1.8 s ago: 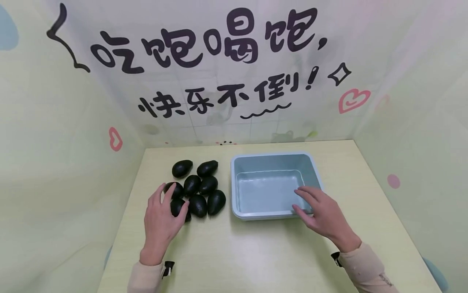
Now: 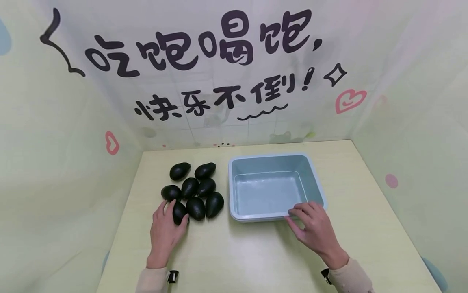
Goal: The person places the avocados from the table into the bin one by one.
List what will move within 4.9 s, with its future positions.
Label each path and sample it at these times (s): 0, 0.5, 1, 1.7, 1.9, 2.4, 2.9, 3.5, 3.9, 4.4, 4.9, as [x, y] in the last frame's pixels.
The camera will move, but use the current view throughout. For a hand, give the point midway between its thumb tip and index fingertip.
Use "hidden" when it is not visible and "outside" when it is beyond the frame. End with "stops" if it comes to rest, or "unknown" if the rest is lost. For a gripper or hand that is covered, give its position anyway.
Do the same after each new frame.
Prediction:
dark green avocado: [179, 213] [179, 213] [178, 212] [177, 212] [176, 212] [174, 210] [173, 208] stops
left hand: [174, 208] [175, 208] [175, 207] [175, 207] [173, 207] [171, 205] [170, 203] stops

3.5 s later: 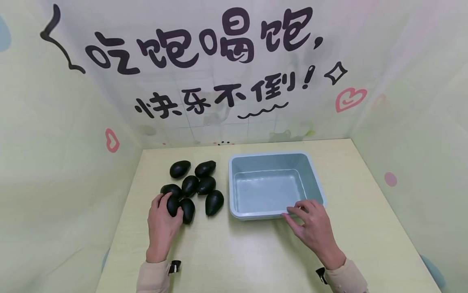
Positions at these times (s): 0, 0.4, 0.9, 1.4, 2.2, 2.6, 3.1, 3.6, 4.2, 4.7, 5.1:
dark green avocado: [173, 205] [171, 205] [171, 204] [171, 203] [174, 201] [177, 200] [181, 200] [188, 196] [193, 193] [199, 191] [201, 191]
left hand: [169, 200] [168, 200] [167, 199] [168, 198] [172, 195] [175, 194] [180, 193] [186, 190] [192, 187] [197, 186] [199, 185]

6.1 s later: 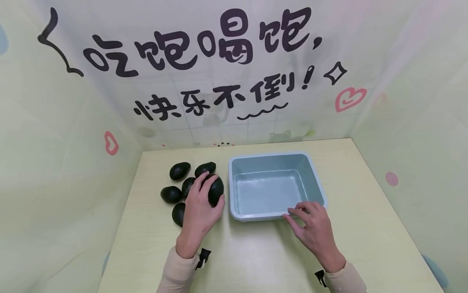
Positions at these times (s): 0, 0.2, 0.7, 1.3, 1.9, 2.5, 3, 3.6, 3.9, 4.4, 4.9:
dark green avocado: [214, 190] [218, 191] [224, 191] [233, 190] [240, 190] [245, 193] [247, 192] [251, 191] [252, 190] [291, 197] [291, 197]
left hand: [214, 186] [217, 186] [224, 187] [232, 187] [240, 190] [246, 194] [247, 193] [250, 192] [251, 190] [244, 187] [235, 187]

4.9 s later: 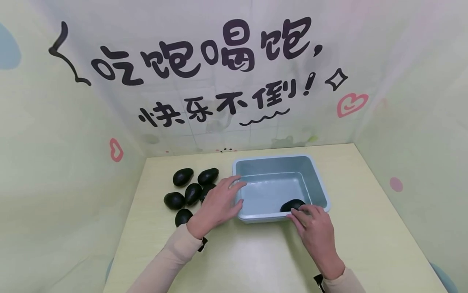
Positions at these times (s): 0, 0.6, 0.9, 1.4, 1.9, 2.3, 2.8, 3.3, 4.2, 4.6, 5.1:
left hand: [237, 191] [217, 192] [217, 202] [216, 203] [217, 205] [217, 205] [218, 205] [217, 206] [218, 205] [217, 202] [216, 201]

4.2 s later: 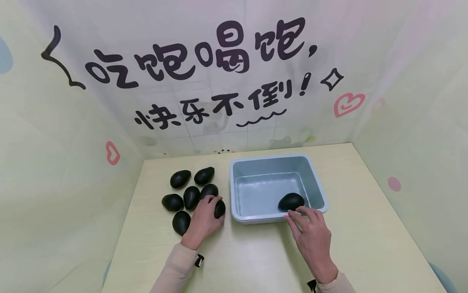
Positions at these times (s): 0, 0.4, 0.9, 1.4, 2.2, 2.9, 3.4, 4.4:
dark green avocado: [218, 209] [217, 207] [215, 205] [214, 203] [214, 198] [212, 194] [213, 192] [215, 187]
left hand: [215, 207] [215, 204] [213, 202] [211, 200] [212, 195] [209, 191] [210, 188] [213, 183]

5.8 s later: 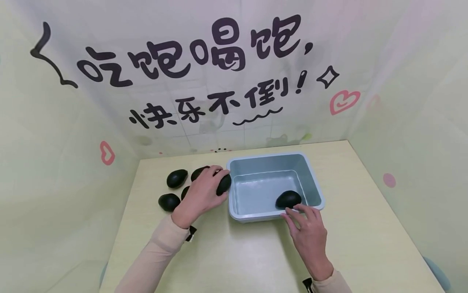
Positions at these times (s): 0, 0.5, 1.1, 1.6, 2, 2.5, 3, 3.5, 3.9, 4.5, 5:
dark green avocado: [222, 185] [228, 186] [237, 187] [243, 186] [246, 189] [247, 190] [247, 191] [245, 188] [269, 207] stops
left hand: [221, 182] [227, 184] [236, 186] [242, 187] [244, 190] [246, 191] [245, 192] [245, 188] [242, 187] [235, 187] [227, 189]

